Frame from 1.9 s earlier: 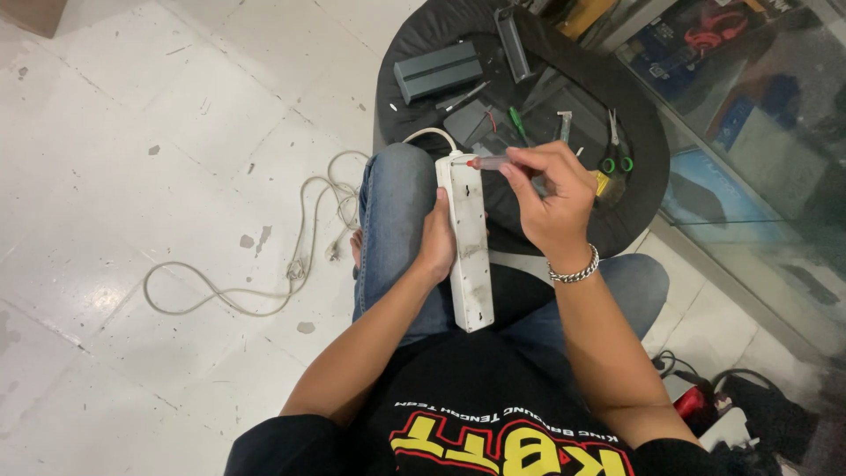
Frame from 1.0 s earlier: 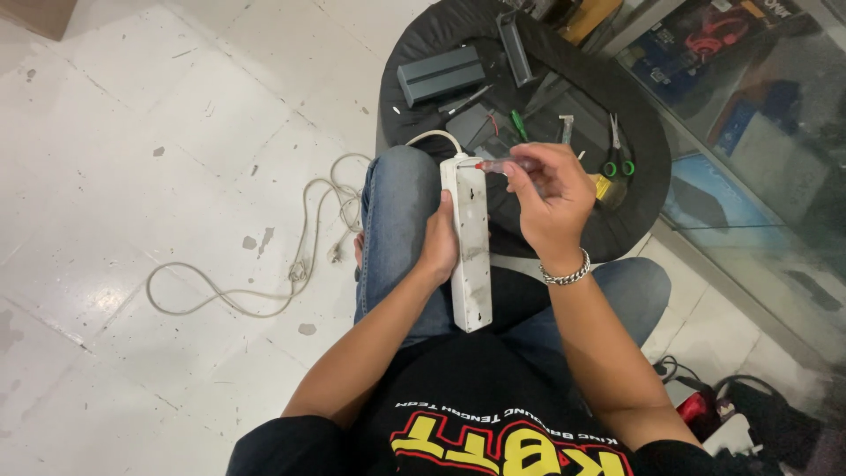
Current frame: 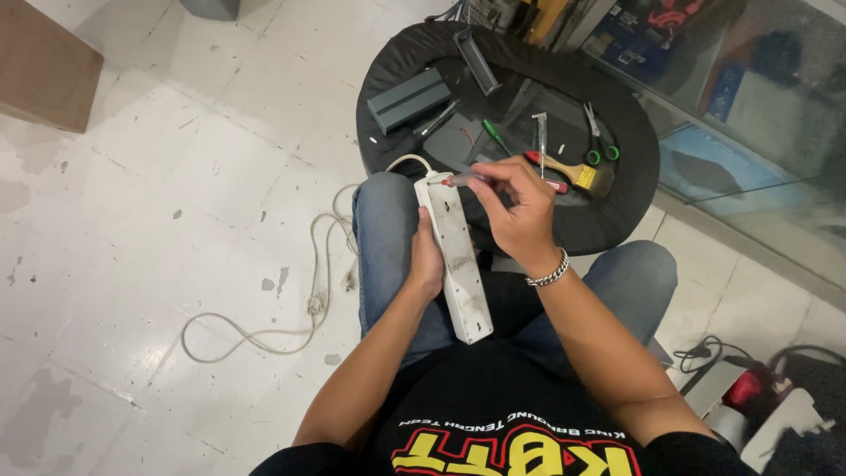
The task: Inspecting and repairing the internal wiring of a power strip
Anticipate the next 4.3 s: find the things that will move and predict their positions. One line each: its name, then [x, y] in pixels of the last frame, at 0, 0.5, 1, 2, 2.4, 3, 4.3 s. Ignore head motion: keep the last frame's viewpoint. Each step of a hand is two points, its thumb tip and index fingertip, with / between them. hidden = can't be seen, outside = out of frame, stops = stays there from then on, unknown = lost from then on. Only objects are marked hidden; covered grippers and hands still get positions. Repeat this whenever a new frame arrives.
white power strip with cord: [456, 258] [473, 245] [466, 217] [469, 199] [487, 190] [485, 197] [486, 198]
clear tester screwdriver with red tip: [463, 180] [501, 169] [486, 205] [472, 177] [486, 165] [477, 155] [476, 152]
left hand: [432, 206]/[462, 217] [459, 190]/[482, 211] [441, 168]/[471, 182] [444, 146]/[465, 162] [467, 151]/[453, 148] [480, 170]/[477, 141] [481, 168]/[479, 137]
right hand: [469, 178]/[475, 165] [502, 169]/[519, 163] [504, 202]/[508, 191] [485, 180]/[478, 167] [489, 163]/[481, 153] [472, 164]/[476, 149] [475, 159]/[478, 153]

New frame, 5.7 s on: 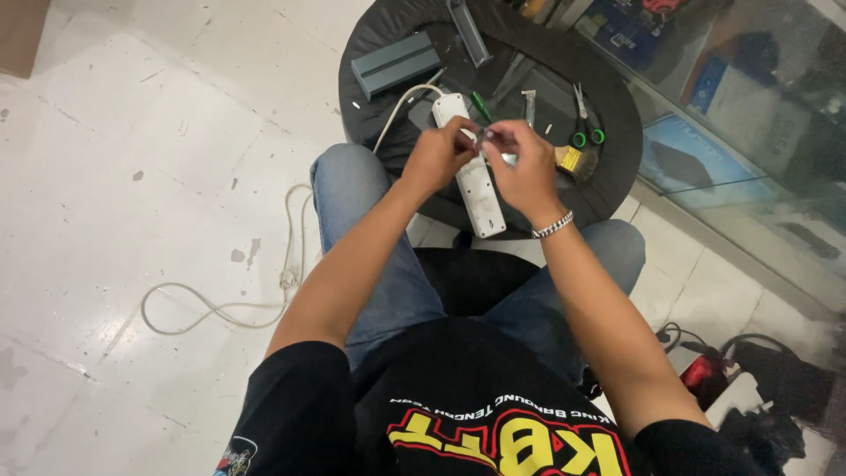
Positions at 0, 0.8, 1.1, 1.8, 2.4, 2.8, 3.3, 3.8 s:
clear tester screwdriver with red tip: [480, 140] [485, 187] [493, 186] [485, 186] [495, 187] [496, 188] [489, 190] [487, 190]
left hand: [472, 159]/[474, 136] [473, 196]/[476, 178] [473, 197]/[477, 179] [481, 194]/[483, 176] [479, 198]/[483, 186] [482, 196]/[481, 183] [477, 197]/[480, 181] [473, 199]/[479, 183]
right hand: [485, 147]/[490, 130] [489, 188]/[488, 178] [487, 190]/[489, 182] [484, 194]/[486, 179] [494, 196]/[492, 183] [489, 193]/[491, 178] [485, 190]/[493, 182] [481, 195]/[493, 187]

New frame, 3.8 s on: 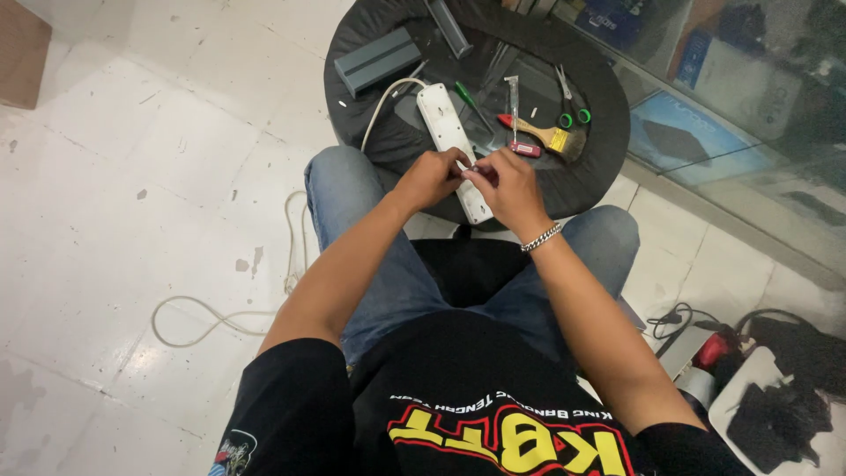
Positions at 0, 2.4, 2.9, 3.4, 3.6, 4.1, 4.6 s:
white power strip with cord: [453, 148] [482, 147] [482, 147] [482, 147] [482, 147] [461, 150] [463, 152]
clear tester screwdriver with red tip: [472, 169] [519, 163] [523, 154] [512, 162] [509, 161] [502, 156] [501, 159]
right hand: [467, 175]/[477, 166] [500, 159]/[514, 152] [507, 158]/[514, 144] [508, 162]/[506, 150] [500, 160]/[504, 149] [492, 158]/[503, 144] [492, 163]/[499, 146]

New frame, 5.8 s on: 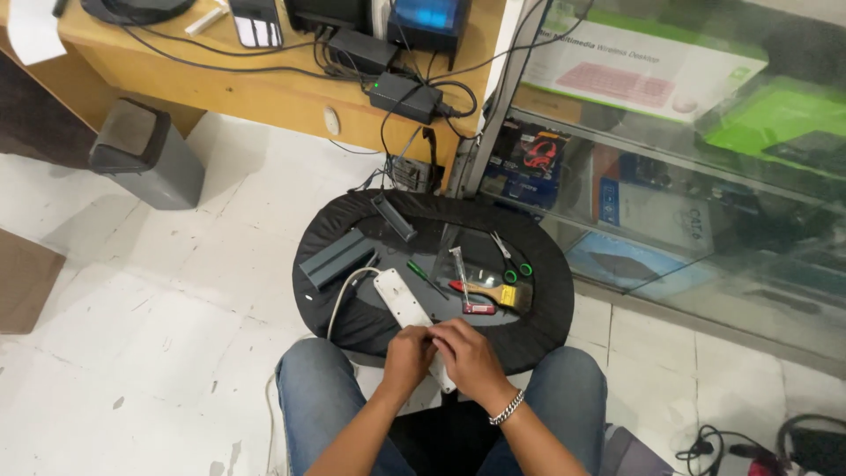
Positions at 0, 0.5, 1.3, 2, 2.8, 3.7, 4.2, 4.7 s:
clear tester screwdriver with red tip: [432, 336] [440, 338] [443, 331] [442, 336] [441, 333] [473, 361] [462, 360] [458, 357]
left hand: [434, 346]/[434, 339] [440, 344]/[440, 336] [443, 344]/[442, 331] [446, 344]/[445, 333] [445, 343]/[444, 331] [446, 378]/[443, 338] [458, 369]/[449, 340] [466, 364]/[471, 337]
right hand: [436, 342]/[428, 331] [441, 340]/[438, 334] [434, 335]/[442, 325] [442, 335]/[440, 327] [437, 337]/[441, 327] [476, 359]/[477, 346] [459, 360]/[459, 347] [465, 359]/[461, 346]

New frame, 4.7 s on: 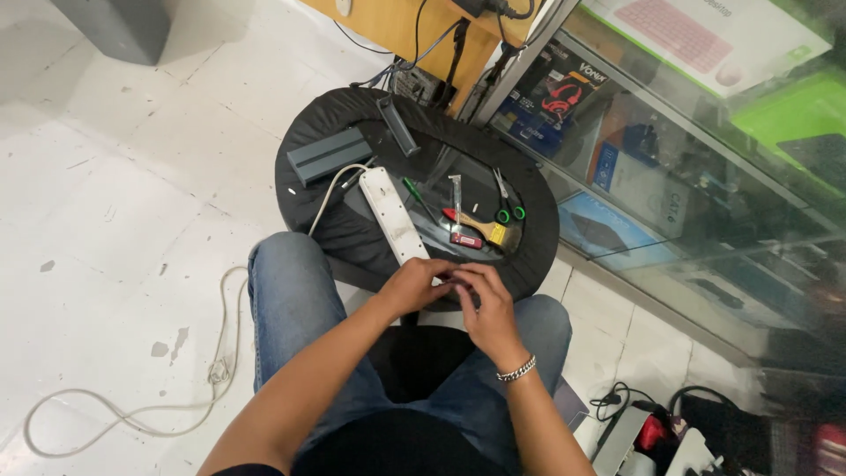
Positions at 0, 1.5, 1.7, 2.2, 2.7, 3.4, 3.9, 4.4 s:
clear tester screwdriver with red tip: [452, 279] [449, 286] [449, 286] [450, 283] [452, 283] [447, 288] [437, 291] [430, 292]
left hand: [451, 290]/[462, 265] [446, 294]/[445, 281] [447, 289]/[444, 281] [447, 295]/[446, 280] [444, 293]/[443, 282] [405, 278]/[415, 253] [418, 309]/[423, 281] [423, 303]/[425, 284]
right hand: [459, 282]/[458, 269] [449, 287]/[455, 282] [448, 288]/[457, 277] [453, 285]/[458, 278] [455, 290]/[454, 278] [449, 290]/[452, 280] [444, 293]/[445, 282] [430, 297]/[440, 290]

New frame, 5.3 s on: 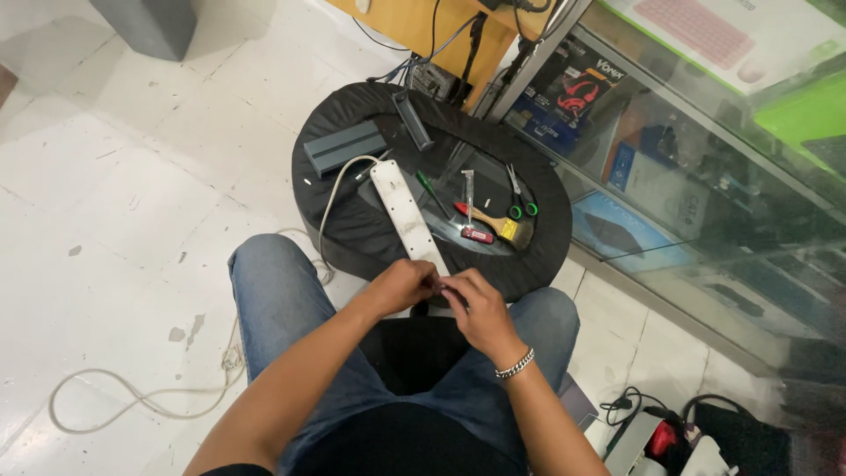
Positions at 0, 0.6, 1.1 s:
clear tester screwdriver with red tip: [442, 284] [450, 283] [463, 264]
left hand: [431, 293]/[431, 283] [432, 289]/[436, 262] [439, 278]/[459, 248]
right hand: [442, 291]/[440, 281] [452, 287]/[451, 276] [468, 269]/[466, 258]

